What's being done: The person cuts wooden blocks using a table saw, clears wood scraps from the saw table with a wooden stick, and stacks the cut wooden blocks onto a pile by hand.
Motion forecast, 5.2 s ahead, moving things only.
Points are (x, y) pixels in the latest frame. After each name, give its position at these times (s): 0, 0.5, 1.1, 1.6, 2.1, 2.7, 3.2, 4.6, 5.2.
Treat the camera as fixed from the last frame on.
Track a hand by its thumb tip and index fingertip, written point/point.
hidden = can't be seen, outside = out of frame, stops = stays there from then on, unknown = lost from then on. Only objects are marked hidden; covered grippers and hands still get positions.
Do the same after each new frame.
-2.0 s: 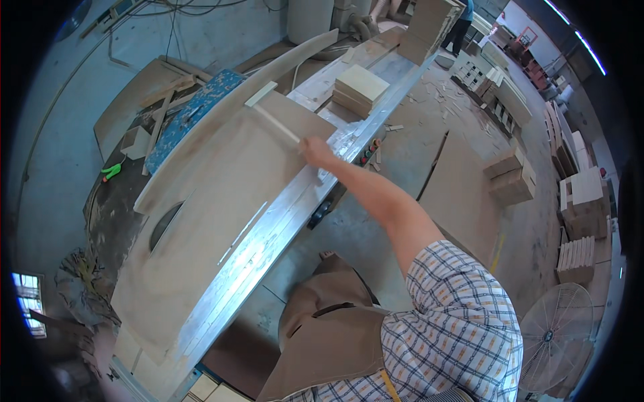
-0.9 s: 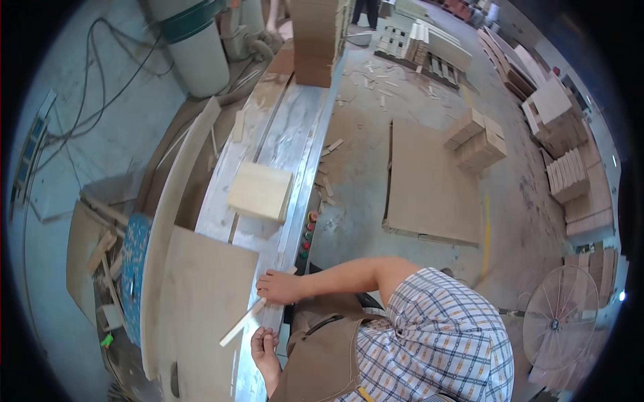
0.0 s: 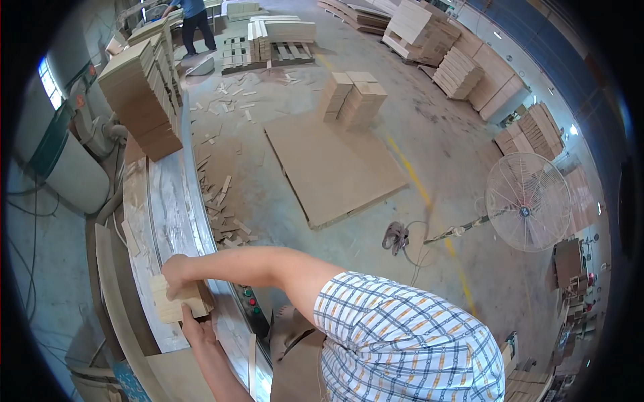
stack of wooden blocks: (178, 297) (177, 301) (210, 379) outside outside outside outside outside outside
left hand: (182, 304)/(184, 300) (183, 310)/(190, 308) (217, 393)/(218, 383) outside outside outside outside outside outside
right hand: (174, 299)/(177, 282) (175, 305)/(180, 287) (206, 384)/(202, 370) outside outside (220, 397)/(192, 388) (220, 398)/(193, 392) outside outside

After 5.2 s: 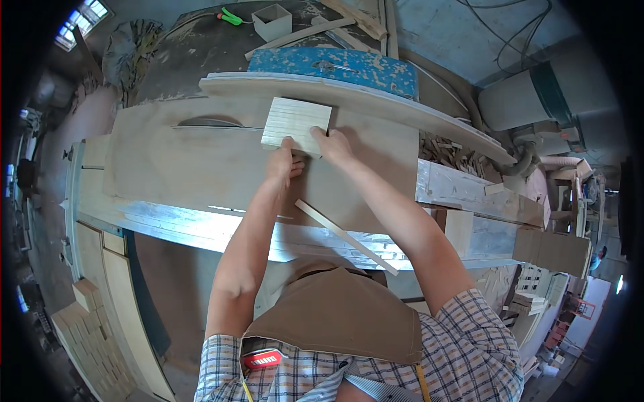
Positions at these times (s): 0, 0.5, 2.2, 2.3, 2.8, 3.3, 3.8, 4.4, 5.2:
stack of wooden blocks: (297, 127) (286, 117) (250, 116) (249, 116) (225, 116) (201, 111) (147, 112) (141, 188) (157, 226)
left hand: (288, 136)/(294, 149) (279, 124)/(285, 137) (261, 133)/(242, 136) (259, 132)/(241, 136) (232, 130)/(216, 135) (195, 186)/(188, 187) (178, 239)/(172, 236) (139, 202)/(145, 207) (150, 241)/(158, 237)
right hand: (311, 128)/(322, 142) (309, 120)/(315, 130) (277, 105)/(257, 101) (275, 105)/(255, 100) (248, 103)/(228, 100) (220, 100)/(201, 99) (158, 103)/(148, 105) (146, 181)/(140, 177) (149, 226)/(161, 216)

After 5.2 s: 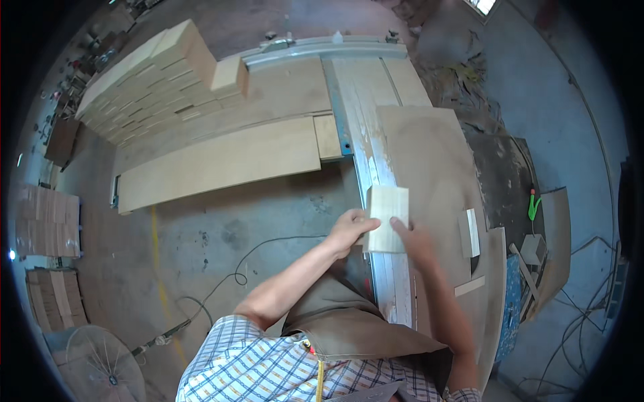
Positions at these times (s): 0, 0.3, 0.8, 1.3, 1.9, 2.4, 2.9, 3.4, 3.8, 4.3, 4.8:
long wooden stick: hidden hidden hidden hidden hidden (412, 373) (425, 312) (425, 260) (438, 349) (431, 364) (427, 375)
stack of wooden blocks: (387, 219) (337, 232) (281, 110) (242, 67) (232, 69) stops
wood offcut bundle: (470, 233) (470, 233) (470, 233) (470, 233) (470, 233) (470, 233) (470, 233) (474, 246) (481, 335) hidden hidden
thin flat wood scrap: (469, 286) (469, 286) (469, 286) (469, 286) (469, 286) (469, 286) (469, 286) (469, 286) (481, 349) hidden hidden
left hand: (377, 221)/(373, 219) (321, 234)/(325, 233) (247, 254)/(248, 256) (239, 279)/(241, 283) (238, 263)/(240, 264) (256, 234)/(255, 232) (280, 261)/(278, 252) (271, 238)/(270, 233) (280, 231)/(281, 225) (304, 228)/(306, 226) (378, 339)/(381, 335)
right hand: (395, 219)/(396, 220) (343, 230)/(335, 231) (279, 99)/(281, 110) (236, 56)/(239, 67) (281, 152)/(283, 155) (398, 376)/(412, 376) (399, 323)/(405, 318) (413, 260)/(417, 257) (428, 352)/(431, 350) (403, 357)/(408, 358) (409, 370)/(417, 370)

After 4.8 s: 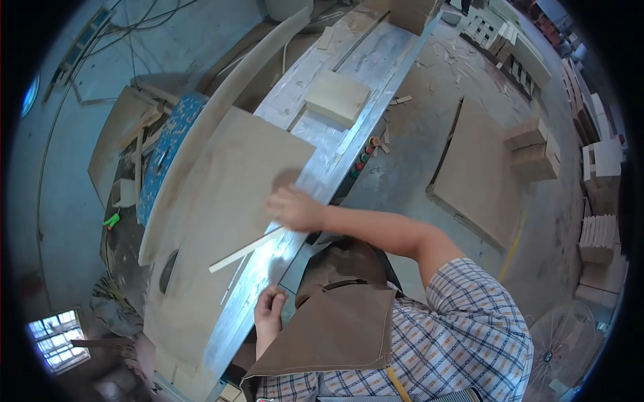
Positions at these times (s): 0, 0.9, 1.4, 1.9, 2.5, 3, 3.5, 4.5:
stack of wooden blocks: (337, 97) (340, 116) (267, 167) (223, 194) (228, 185) (229, 185) (230, 203) (183, 217)
left hand: (280, 293)/(278, 286) (333, 135)/(332, 140) (275, 196)/(262, 195) (241, 204)/(211, 206) (239, 204)/(218, 201) (240, 204)/(218, 201) (223, 213)/(222, 213) (194, 219)/(208, 218)
right hand: (280, 213)/(274, 202) (344, 113)/(355, 119) (275, 171)/(269, 148) (247, 185)/(223, 177) (258, 182)/(246, 152) (255, 178)/(245, 151) (242, 182)/(237, 167) (193, 209)/(206, 196)

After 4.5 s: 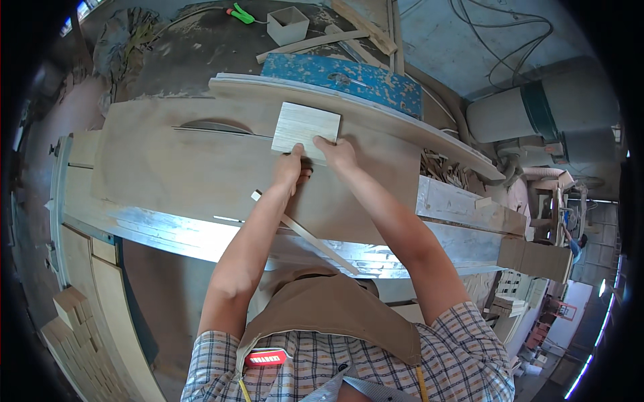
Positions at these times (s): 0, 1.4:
left hand: (303, 142)/(306, 155) (302, 143)/(289, 144)
right hand: (317, 140)/(328, 144) (322, 120)/(303, 110)

